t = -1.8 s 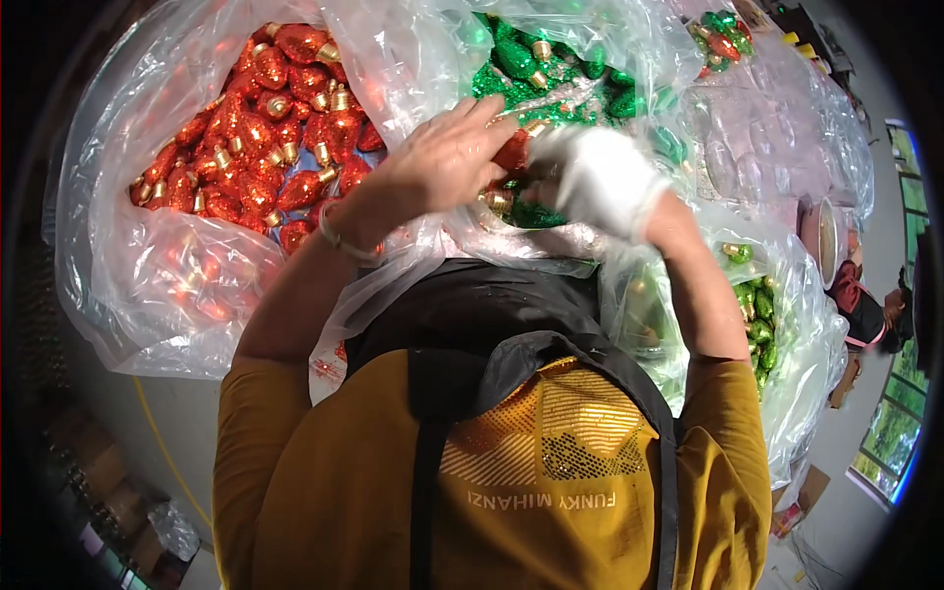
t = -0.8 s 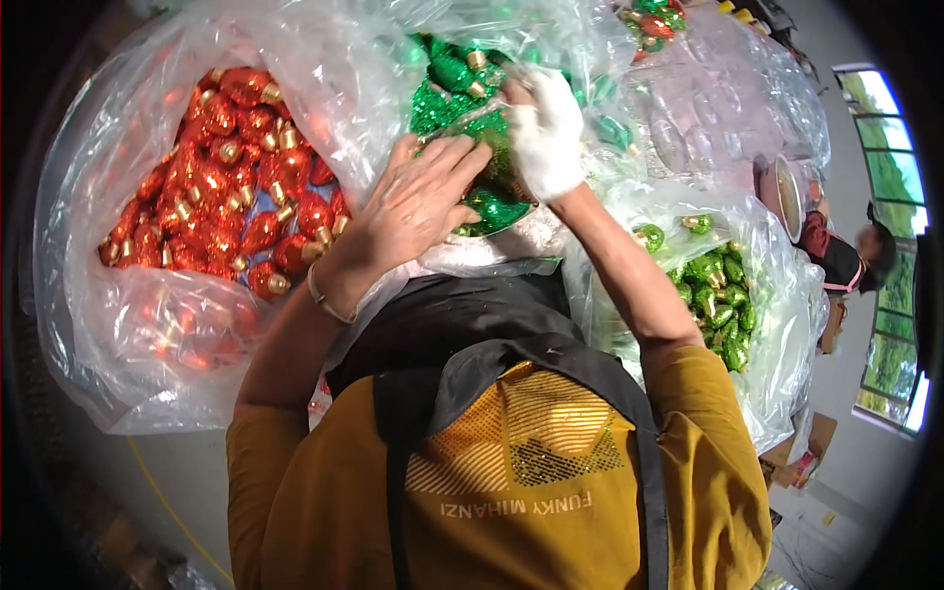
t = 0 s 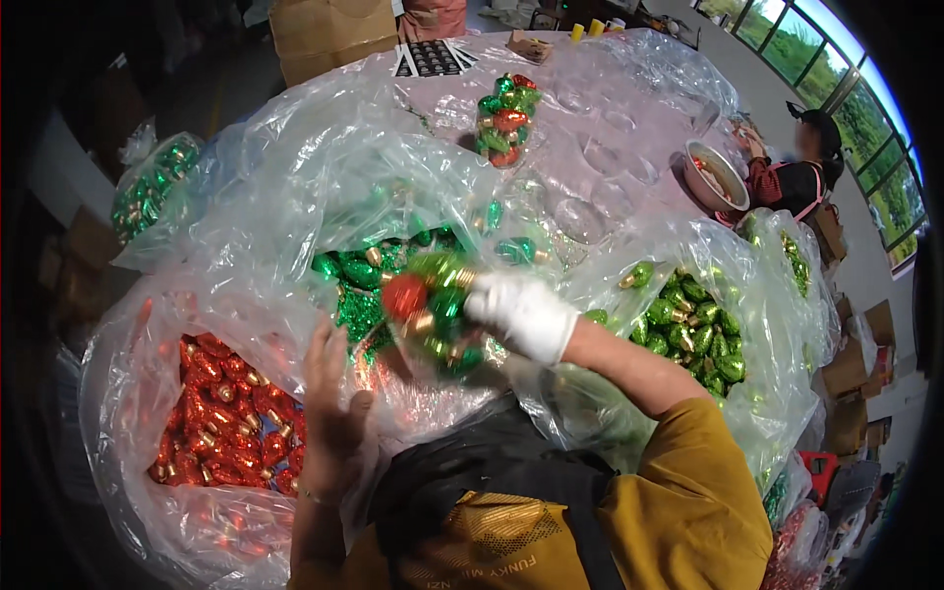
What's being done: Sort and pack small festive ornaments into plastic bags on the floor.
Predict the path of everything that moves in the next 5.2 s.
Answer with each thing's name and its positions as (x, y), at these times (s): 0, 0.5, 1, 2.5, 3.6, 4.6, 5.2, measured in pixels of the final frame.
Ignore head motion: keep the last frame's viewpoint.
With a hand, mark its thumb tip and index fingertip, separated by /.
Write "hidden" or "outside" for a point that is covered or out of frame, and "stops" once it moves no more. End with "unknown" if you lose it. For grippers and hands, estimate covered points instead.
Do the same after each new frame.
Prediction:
clear tub of mixed ornaments: (437, 314) (436, 74) (440, 112) (444, 120) stops
lime green glitter bulb ornament: hidden hidden hidden hidden hidden (490, 309) (400, 329)
left hand: (380, 383)/(357, 332) (318, 422)/(309, 407) (305, 429)/(300, 421) (234, 459)/(221, 458) (358, 276)/(371, 257) (345, 326)/(297, 297) (354, 328)/(300, 306)
right hand: (477, 327)/(477, 313) (453, 77)/(455, 68) (458, 103)/(463, 92) (544, 260)/(544, 256) (640, 344)/(649, 339) (485, 337)/(507, 270) (410, 358)/(412, 303)

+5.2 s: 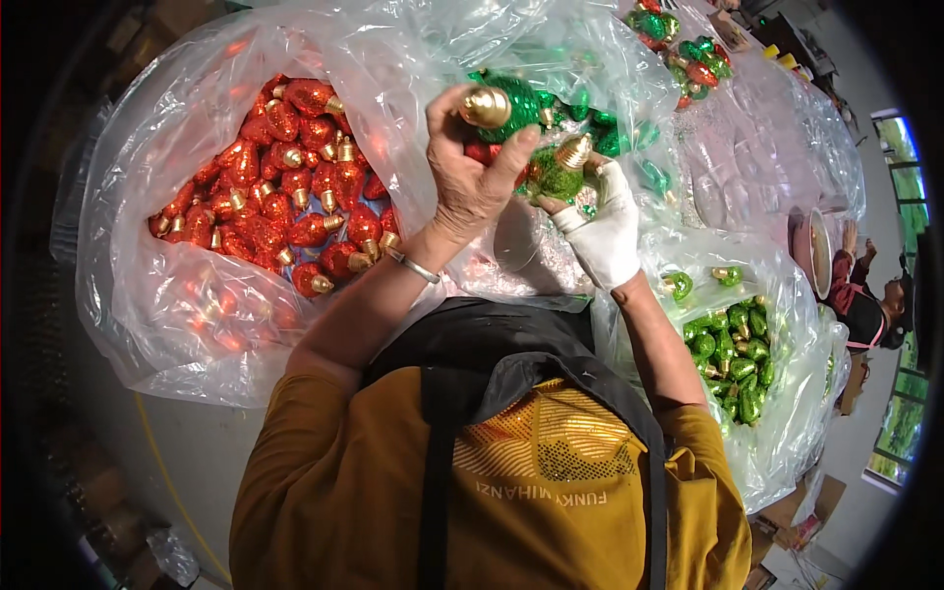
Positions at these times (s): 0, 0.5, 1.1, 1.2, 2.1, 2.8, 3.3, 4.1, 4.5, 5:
clear plastic tub: hidden (532, 250) (533, 259) (532, 258) (515, 250) (511, 245) (509, 245) (512, 247) (510, 242) (512, 232)
red glitter bulb ornament: (484, 153) (514, 165) (555, 178) (549, 195) (539, 242) (527, 231) (508, 211) (511, 217) (505, 209) (512, 213)
dark green glitter bulb ornament: (503, 108) (531, 132) (577, 172) (574, 190) (506, 230) (518, 253) stops
lime green glitter bulb ornament: (558, 170) (557, 203) (483, 235) stops
left hand: (534, 136)/(473, 84) (556, 148)/(516, 102) (592, 178)/(579, 136) (583, 217)/(590, 166) (515, 234)/(514, 203) (481, 232)/(488, 220) (498, 229)/(496, 224) (496, 220)/(499, 221) (504, 223)/(509, 217) (489, 251)/(509, 242)
right hand: (550, 203)/(580, 155) (556, 223)/(582, 181) (573, 262)/(563, 240) (574, 268)/(564, 251) (564, 261)/(562, 250) (571, 246)/(571, 247) (525, 254)/(519, 239) (521, 237)/(518, 228) (514, 229)/(513, 222) (685, 276)/(683, 265)

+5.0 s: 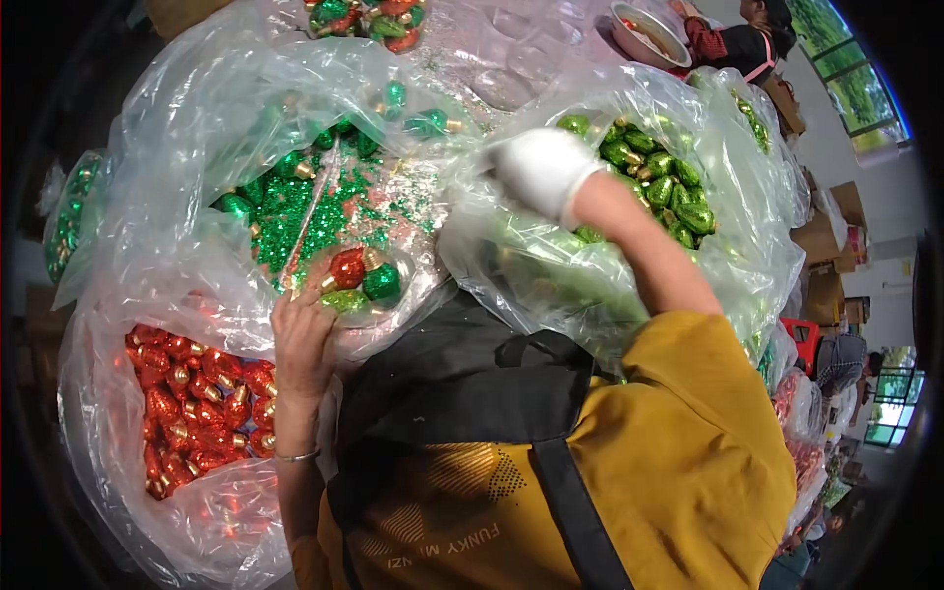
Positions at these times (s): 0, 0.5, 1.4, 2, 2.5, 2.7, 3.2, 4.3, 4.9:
clear plastic tub: (356, 283) (353, 294) (342, 292) (342, 292) (342, 292) (342, 292) (350, 304) (374, 303) (356, 308)
red glitter bulb ornament: hidden hidden hidden hidden hidden (198, 425) (309, 276) (333, 329) (346, 322)
dark green glitter bulb ornament: hidden hidden hidden (390, 211) (384, 197) (412, 134) (342, 226) (338, 250) (315, 292)
lime green glitter bulb ornament: hidden hidden hidden hidden (429, 222) (451, 196) (425, 286) (410, 290) hidden
left hand: (333, 325)/(335, 308) (305, 330)/(315, 312) (258, 438)/(252, 437) (263, 392)/(242, 386) (248, 414)/(227, 399) (216, 419)/(188, 414) (316, 293)/(295, 252) (379, 311)/(383, 292) (358, 346)/(354, 319)
right hand: (509, 182)/(502, 175) (630, 188)/(633, 186) (317, 172)/(327, 160) (418, 210)/(420, 198) (407, 209)/(415, 197) (414, 167)/(411, 180) (364, 276)/(361, 258) (358, 285)/(357, 263) (346, 284)/(339, 262)

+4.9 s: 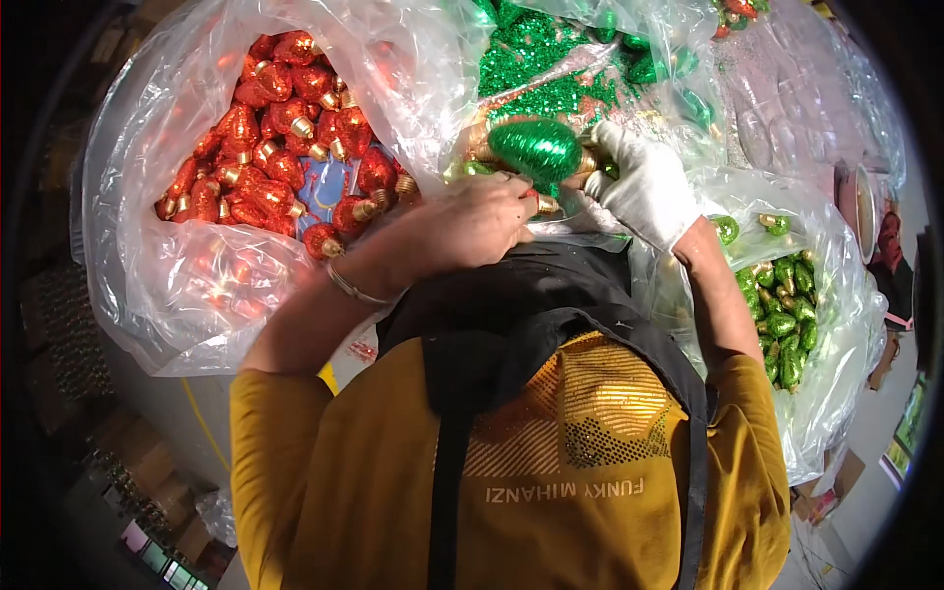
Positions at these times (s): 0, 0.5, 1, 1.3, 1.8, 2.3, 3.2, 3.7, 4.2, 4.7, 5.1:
clear plastic tub: (516, 184) (509, 176) (522, 176) (525, 177) (506, 175) (510, 177) (520, 169) (520, 176) (502, 164) stops
red glitter bulb ornament: (528, 198) hidden hidden hidden hidden hidden hidden hidden (509, 194) stops
dark green glitter bulb ornament: (535, 150) (495, 154) (487, 160) (484, 155) (481, 167) (492, 163) (496, 163) (495, 162) (490, 147) (502, 146) (501, 143)
lime green glitter bulb ornament: hidden hidden hidden (587, 184) (526, 197) (532, 162) (539, 149) (549, 170) hidden hidden hidden
left hand: (521, 227)/(537, 202) (522, 248)/(534, 220) (535, 251)/(541, 226) (526, 248)/(532, 224) (507, 228)/(516, 213) (517, 232)/(526, 220) (513, 227)/(520, 220) (515, 225)/(520, 222) (515, 223)/(517, 210) (496, 144)/(509, 90) (493, 170)/(487, 111)
right hand: (577, 172)/(581, 148) (552, 173)/(553, 165) (530, 180)/(536, 174) (513, 179)/(522, 178) (481, 136)/(487, 120) (533, 166)/(517, 132) (547, 171)/(552, 149) (561, 188)/(559, 179) (547, 186)/(544, 179) (540, 176)/(536, 168) (536, 178)/(530, 172)

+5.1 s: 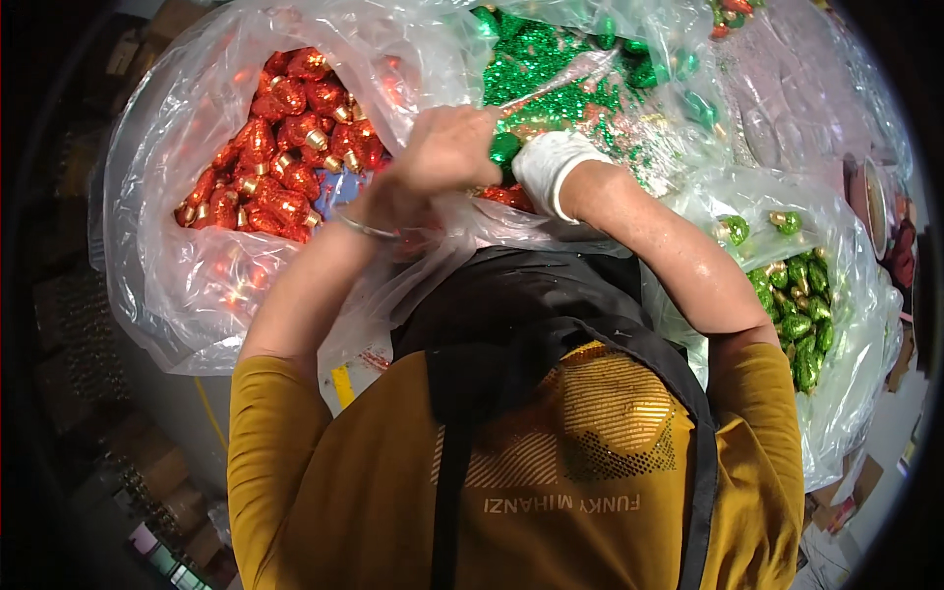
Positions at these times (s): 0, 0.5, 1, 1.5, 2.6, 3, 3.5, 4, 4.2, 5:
clear plastic tub: (513, 171) (495, 173) (498, 180) (503, 163) (525, 172) (492, 172) (492, 172) (538, 178) (539, 171) (516, 168)
dark green glitter bulb ornament: (504, 150) (476, 153) (486, 150) (495, 147) (495, 156) stops
lime green glitter bulb ornament: hidden (732, 224) (732, 224) (732, 224) (732, 224) (702, 212) (652, 194) (594, 218) (593, 222) (542, 145)
red glitter bulb ornament: hidden hidden hidden hidden hidden hidden hidden (544, 163) (555, 148) (505, 123)
left hand: (498, 177)/(490, 120) (510, 214)/(515, 183) (500, 214)/(522, 199) (498, 211)/(516, 189) (515, 174)/(521, 132) (333, 205)/(325, 198) (372, 228)/(367, 197) (531, 180)/(554, 130) (539, 156)/(556, 121) (503, 140)/(518, 108)
right hand: (539, 183)/(534, 178) (511, 157)/(500, 144) (511, 164)/(491, 141) (525, 154)/(510, 136) (745, 192)/(747, 192) (734, 211)/(738, 199) (647, 200)/(633, 157) (583, 235)/(587, 207) (581, 237)/(584, 211) (516, 113)/(518, 106)

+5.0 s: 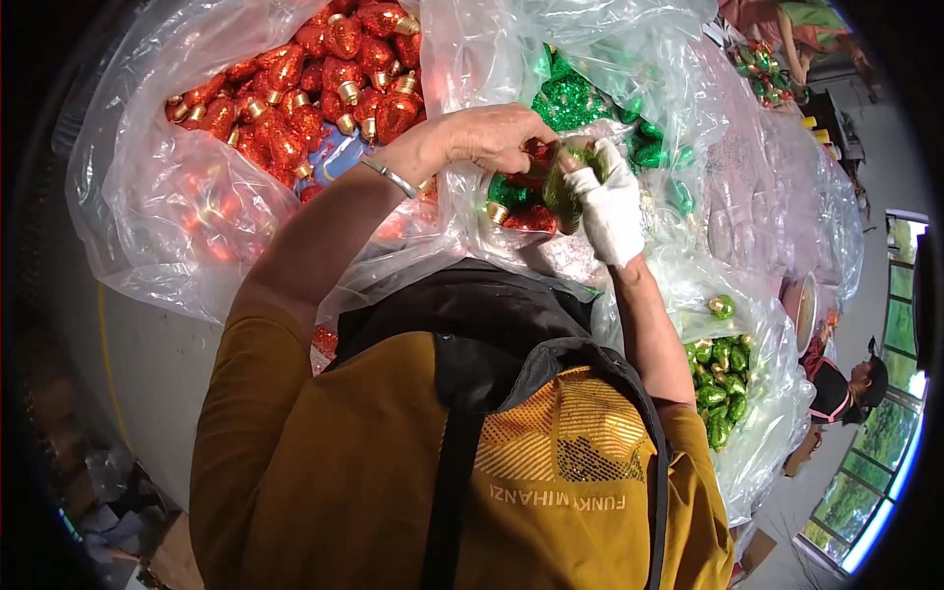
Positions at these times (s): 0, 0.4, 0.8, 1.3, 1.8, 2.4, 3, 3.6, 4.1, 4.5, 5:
clear plastic tub: (528, 195) (529, 193) (533, 203) (537, 203) (535, 202) (538, 199) (543, 205) (557, 187) (549, 179) (566, 183) (559, 176)
lime green glitter bulb ornament: (568, 184) (549, 182) (525, 221) (518, 224) (516, 225) (527, 221) (535, 222) hidden hidden hidden hidden
red glitter bulb ornament: (537, 153) (535, 150) (548, 171) (549, 174) (539, 172) (540, 167) hidden hidden hidden hidden hidden
dark green glitter bulb ornament: hidden hidden hidden hidden (673, 160) (665, 187) (570, 172) (586, 178) hidden hidden hidden
left hand: (531, 167)/(551, 145) (526, 166)/(551, 143) (535, 191)/(556, 158) (526, 211)/(556, 159) (522, 217)/(545, 168) (529, 226)/(552, 165) (541, 226)/(556, 152) (545, 222)/(568, 165) (551, 209)/(566, 182) (558, 199)/(575, 157) (562, 188)/(573, 153)
right hand: (565, 151)/(564, 145) (583, 174)/(595, 167) (549, 235)/(552, 215) (616, 195)/(616, 187) (674, 179)/(681, 176) (671, 209)/(667, 178) (566, 196)/(588, 163) (563, 197)/(579, 158) (564, 195)/(571, 154) (585, 180)/(621, 161) (599, 172)/(612, 140)

